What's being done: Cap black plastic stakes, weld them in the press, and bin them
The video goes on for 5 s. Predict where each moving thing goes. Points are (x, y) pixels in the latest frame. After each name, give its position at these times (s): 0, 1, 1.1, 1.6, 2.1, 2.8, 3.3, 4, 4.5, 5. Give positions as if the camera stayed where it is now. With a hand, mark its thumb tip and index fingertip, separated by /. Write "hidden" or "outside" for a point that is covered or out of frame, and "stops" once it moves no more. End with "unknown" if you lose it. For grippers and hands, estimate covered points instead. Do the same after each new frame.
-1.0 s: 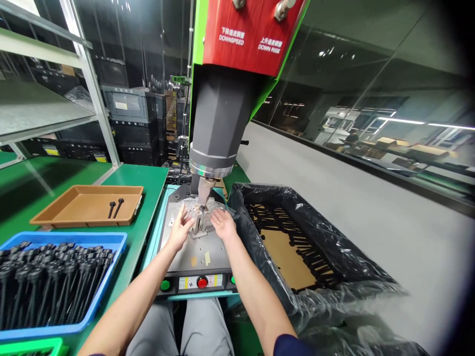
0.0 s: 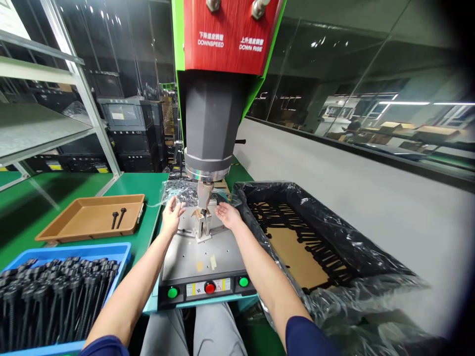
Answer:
clear plastic film: (184, 195) (195, 210) (195, 210) (198, 216) (206, 216) stops
left hand: (181, 202)/(176, 195) (186, 214)/(177, 203) (187, 215)/(177, 204) (186, 223)/(173, 209) (154, 265)/(143, 257) (170, 286)/(160, 272) (170, 287)/(160, 273) (176, 274)/(171, 260) (204, 238)/(190, 221) (206, 231)/(187, 218)

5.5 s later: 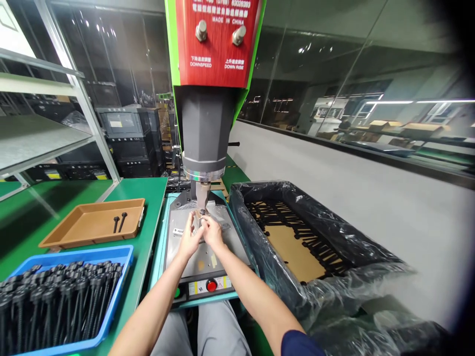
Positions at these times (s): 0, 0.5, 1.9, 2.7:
black plastic stake: (202, 219) (201, 218) (207, 264) (184, 273)
left hand: (203, 226)/(192, 212) (204, 227)/(194, 211) (201, 258)/(197, 240) (186, 281)/(191, 271)
right hand: (204, 221)/(201, 217) (202, 213)/(202, 213) (209, 254)/(213, 252) (184, 278)/(183, 275)

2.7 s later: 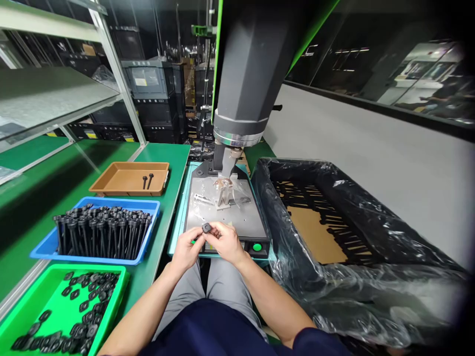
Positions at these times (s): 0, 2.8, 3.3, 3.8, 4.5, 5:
black plastic stake: hidden hidden hidden (362, 315) (214, 253) (216, 261)
small black plastic cap: hidden (106, 289) (179, 261) (205, 246) (201, 249) (204, 253)
left hand: (206, 237)/(212, 230) (105, 290)/(108, 290) (178, 262)/(183, 257) (209, 252)/(208, 241) (200, 252)/(203, 240) (204, 254)/(208, 243)

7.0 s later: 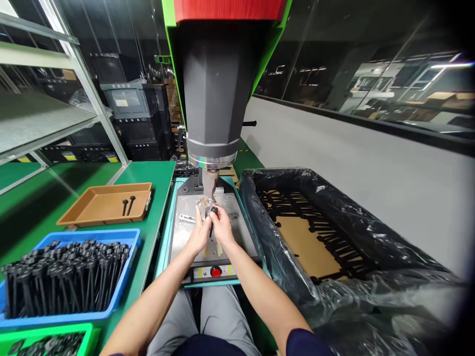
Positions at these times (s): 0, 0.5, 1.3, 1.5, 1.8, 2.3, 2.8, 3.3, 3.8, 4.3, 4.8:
clear plastic film: (206, 206) (206, 206) (206, 206) (206, 206) (206, 206) (185, 206) (202, 208) (206, 212) (207, 212) (207, 212) (213, 214)
black plastic stake: (212, 222) (211, 208) stops
small black plastic cap: (215, 210) (212, 201) stops
left hand: (209, 217)/(197, 205) (204, 212)/(196, 201) (202, 211)/(194, 199) (200, 212)/(193, 200) (197, 212)/(189, 199) (181, 214)/(175, 200) (172, 208)/(174, 202) (177, 207)/(175, 200) (206, 235)/(210, 230) (216, 238)/(221, 229) (210, 245)/(214, 242)
right hand: (211, 213)/(212, 206) (209, 203)/(209, 197) (207, 202)/(209, 197) (211, 203)/(212, 197) (224, 192)/(219, 198) (210, 220)/(211, 217) (220, 238)/(221, 222) (217, 228)/(219, 225) (225, 220)/(220, 224) (225, 224)/(221, 224) (225, 225)/(223, 223)

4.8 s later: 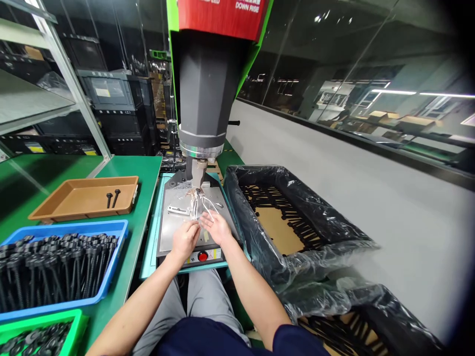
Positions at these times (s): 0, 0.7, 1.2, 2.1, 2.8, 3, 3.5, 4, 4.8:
clear plastic film: (200, 205) (199, 190) (201, 198) (192, 195) stops
left hand: (199, 229)/(202, 227) (187, 205)/(188, 205) (191, 214)/(194, 213) (178, 219)/(178, 212) (166, 257)/(159, 243) (165, 257)/(159, 243) (167, 257)/(158, 244) (184, 240)/(183, 229) (202, 221)/(202, 209)
right hand: (211, 212)/(210, 211) (220, 181)/(217, 182) (227, 197)/(221, 198) (231, 205)/(219, 210) (234, 250)/(241, 238) (235, 250)/(242, 238) (233, 251)/(244, 239) (238, 247)/(241, 240) (197, 213)/(199, 203)

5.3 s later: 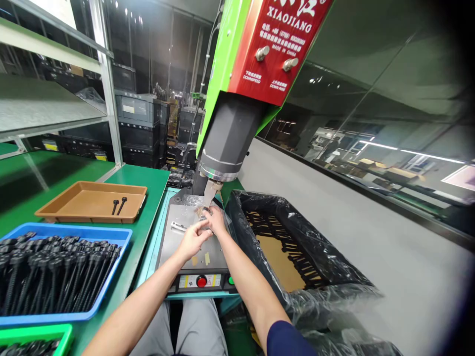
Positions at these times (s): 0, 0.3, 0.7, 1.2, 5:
black plastic stake: (205, 216) (207, 216) (208, 275) (201, 267) hidden
small black plastic cap: (206, 210) (208, 210) (213, 256) (201, 265) hidden
left hand: (212, 231)/(211, 220) (209, 229)/(209, 219) (200, 249)/(202, 248) (198, 277)/(199, 280) unknown
right hand: (205, 211)/(205, 209) (208, 213)/(207, 211) (215, 259)/(212, 255) (195, 272)/(201, 262) outside

